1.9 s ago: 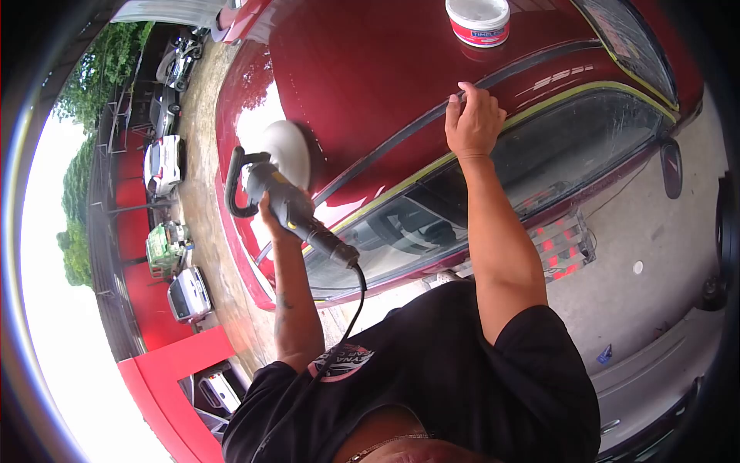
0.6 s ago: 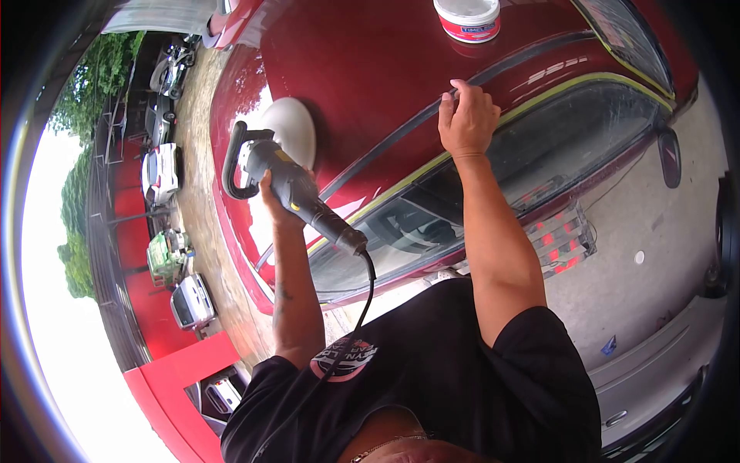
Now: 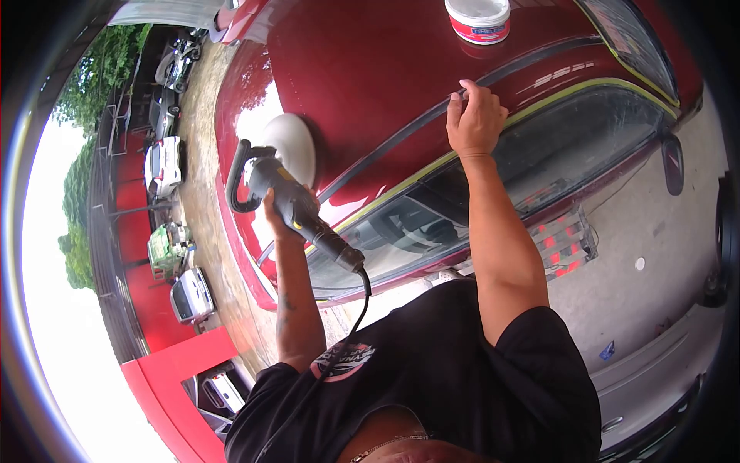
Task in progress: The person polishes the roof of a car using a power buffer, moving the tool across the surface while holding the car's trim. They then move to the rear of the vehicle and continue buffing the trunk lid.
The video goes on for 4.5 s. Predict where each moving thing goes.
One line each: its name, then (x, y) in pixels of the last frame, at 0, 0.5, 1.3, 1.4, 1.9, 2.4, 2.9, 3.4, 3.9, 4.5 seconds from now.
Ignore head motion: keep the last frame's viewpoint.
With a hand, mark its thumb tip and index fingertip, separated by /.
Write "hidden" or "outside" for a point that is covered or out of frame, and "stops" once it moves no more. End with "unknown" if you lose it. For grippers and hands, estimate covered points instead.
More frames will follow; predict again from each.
grey power buffer with white pad and cord: (281, 185) (264, 231) (286, 135) (296, 114) (346, 69) (349, 149) (288, 208) (277, 200) (331, 103) (254, 188)
left hand: (263, 191)/(296, 182) (247, 233)/(268, 219) (271, 135)/(303, 134) (284, 110)/(317, 112) (350, 71)/(381, 87) (367, 155)/(379, 154) (298, 207)/(315, 202) (286, 187)/(302, 182) (338, 146)/(346, 148) (332, 208)/(325, 213)
right hand: (453, 94)/(461, 80) (454, 94)/(463, 81) (451, 94)/(460, 80) (451, 94)/(459, 80) (443, 95)/(457, 79) (395, 201)/(398, 189) (320, 248)/(335, 220) (328, 249)/(316, 207) (402, 174)/(396, 120) (313, 217)/(285, 181)

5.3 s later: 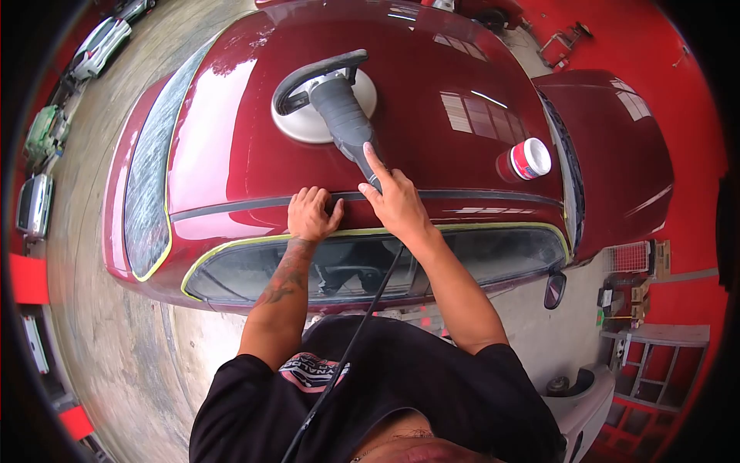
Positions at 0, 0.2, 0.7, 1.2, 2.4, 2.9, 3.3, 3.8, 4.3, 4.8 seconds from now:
grey power buffer with white pad and cord: (336, 109) (368, 102) (476, 99) (403, 71) (318, 50) (467, 62) (430, 38) (331, 17) (261, 24) (227, 51)
right hand: (362, 188)/(367, 144) (386, 181)/(403, 136) (470, 162)/(499, 139) (411, 137)/(436, 102) (334, 105)/(350, 68) (459, 105)/(485, 90) (431, 81)/(453, 61) (345, 57)/(355, 28) (278, 53)/(281, 25) (254, 80)/(250, 51)

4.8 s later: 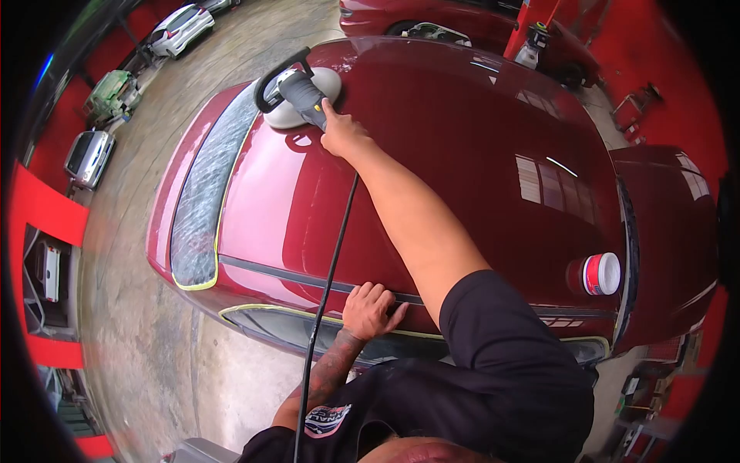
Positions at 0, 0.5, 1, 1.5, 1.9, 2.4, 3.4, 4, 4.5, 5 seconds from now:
grey power buffer with white pad and cord: (301, 95) (507, 115) (517, 133) (338, 97) (301, 132) (470, 136) (376, 237) (266, 252) (374, 280) (345, 262)
left hand: (404, 303)/(387, 305) (405, 303)/(388, 304) (406, 303)/(388, 306) (405, 303)/(388, 305) (405, 303)/(388, 305) (406, 302)/(390, 303) (380, 292)/(388, 288) (289, 263)/(302, 256) (255, 290)/(240, 273) (274, 295)/(239, 266)
right hand: (329, 137)/(327, 99) (509, 177)/(532, 145) (520, 205)/(547, 170) (364, 146)/(371, 103) (345, 190)/(344, 140) (480, 215)/(507, 173) (404, 336)/(430, 290) (301, 334)/(306, 290) (379, 342)/(414, 294) (356, 326)/(382, 278)

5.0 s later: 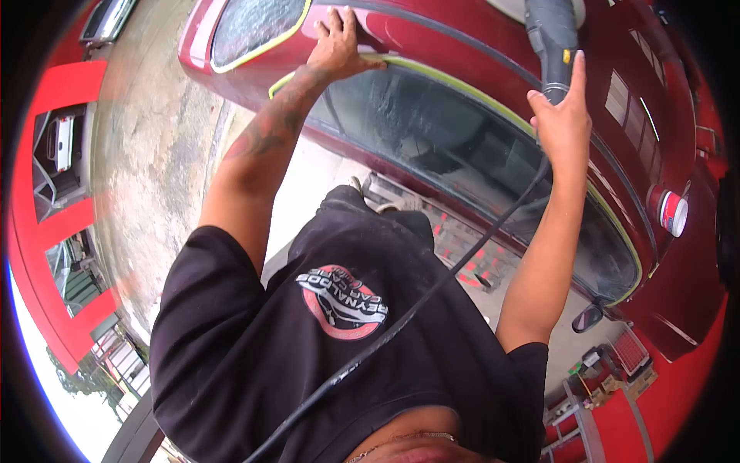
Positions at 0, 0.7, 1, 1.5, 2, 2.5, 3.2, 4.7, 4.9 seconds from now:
grey power buffer with white pad and cord: (550, 21) (615, 81) (602, 71) outside outside (500, 6) outside outside outside
left hand: (378, 55)/(347, 7) (376, 66)/(344, 6) (338, 88)/(322, 47) (296, 245)/(290, 241) (318, 289)/(315, 290) (289, 305)/(293, 307) (276, 293)/(279, 299) outside outside
right hand: (534, 94)/(576, 59) (580, 143)/(622, 119) (567, 146)/(614, 119) (506, 99)/(564, 65) (475, 80)/(537, 52) (493, 76)/(542, 51) (483, 72)/(544, 47) (409, 48)/(475, 13) (421, 48)/outside

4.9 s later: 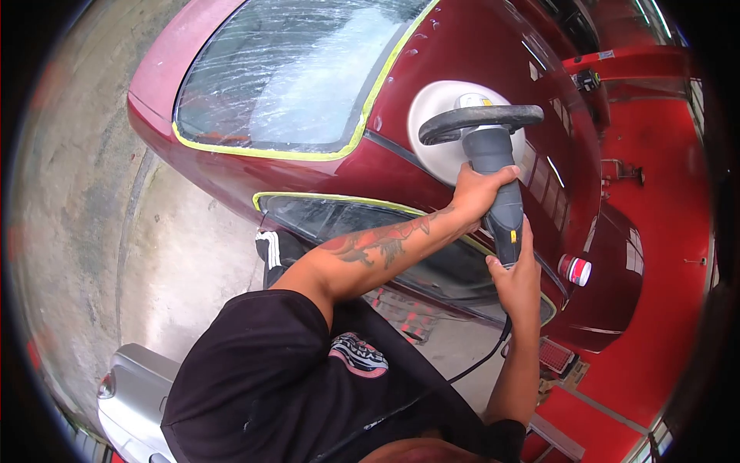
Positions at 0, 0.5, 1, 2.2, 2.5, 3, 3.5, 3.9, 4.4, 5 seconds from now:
grey power buffer with white pad and cord: (484, 147) (449, 140) (467, 136) (453, 141) (448, 102) (457, 80) (443, 139) (460, 145) (451, 118) (460, 50)
left hand: (516, 168)/(505, 170) (482, 155)/(476, 161) (499, 151)/(493, 156) (489, 157)/(483, 163) (484, 111)/(481, 120) (492, 87)/(490, 98) (480, 154)/(474, 157) (496, 163)/(483, 165) (486, 134)/(480, 139) (493, 55)/(489, 70)
right hand: (492, 258)/(526, 212) (481, 259)/(509, 202) (493, 252)/(521, 200) (497, 262)/(522, 201) (496, 215)/(518, 158) (501, 164)/(522, 132) (508, 222)/(512, 201) (514, 221)/(519, 213) (486, 252)/(516, 190) (510, 152)/(525, 104)

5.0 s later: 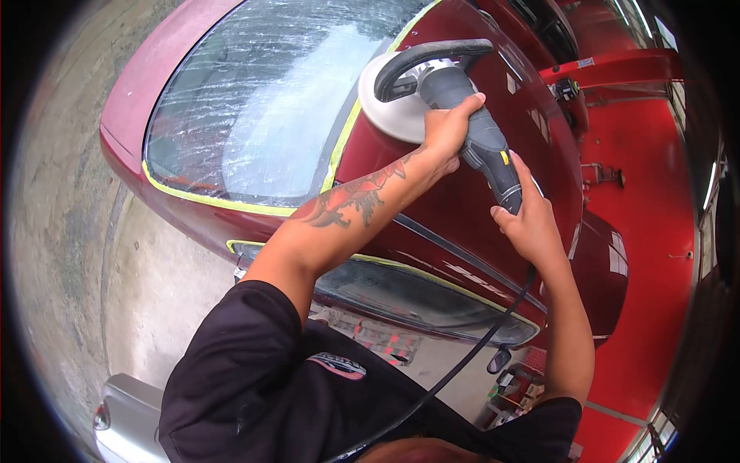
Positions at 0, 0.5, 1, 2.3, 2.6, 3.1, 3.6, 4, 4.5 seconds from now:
grey power buffer with white pad and cord: (443, 90) (457, 46) (467, 28) (446, 115) (428, 175) (438, 170) (457, 79) (466, 45) (463, 48)
left hand: (481, 96)/(474, 110) (488, 46)/(480, 60) (496, 31)/(484, 40) (478, 117)/(475, 129) (465, 189)/(460, 189) (476, 186)/(465, 183) (492, 85)/(490, 101) (494, 46)/(484, 58) (495, 51)/(488, 64)
right hand: (495, 210)/(513, 153) (504, 131)/(517, 89) (501, 93)/(515, 64) (512, 230)/(524, 168) (502, 293)/(512, 231) (507, 292)/(520, 230) (520, 186)/(528, 132) (510, 126)/(519, 88) (516, 136)/(523, 93)

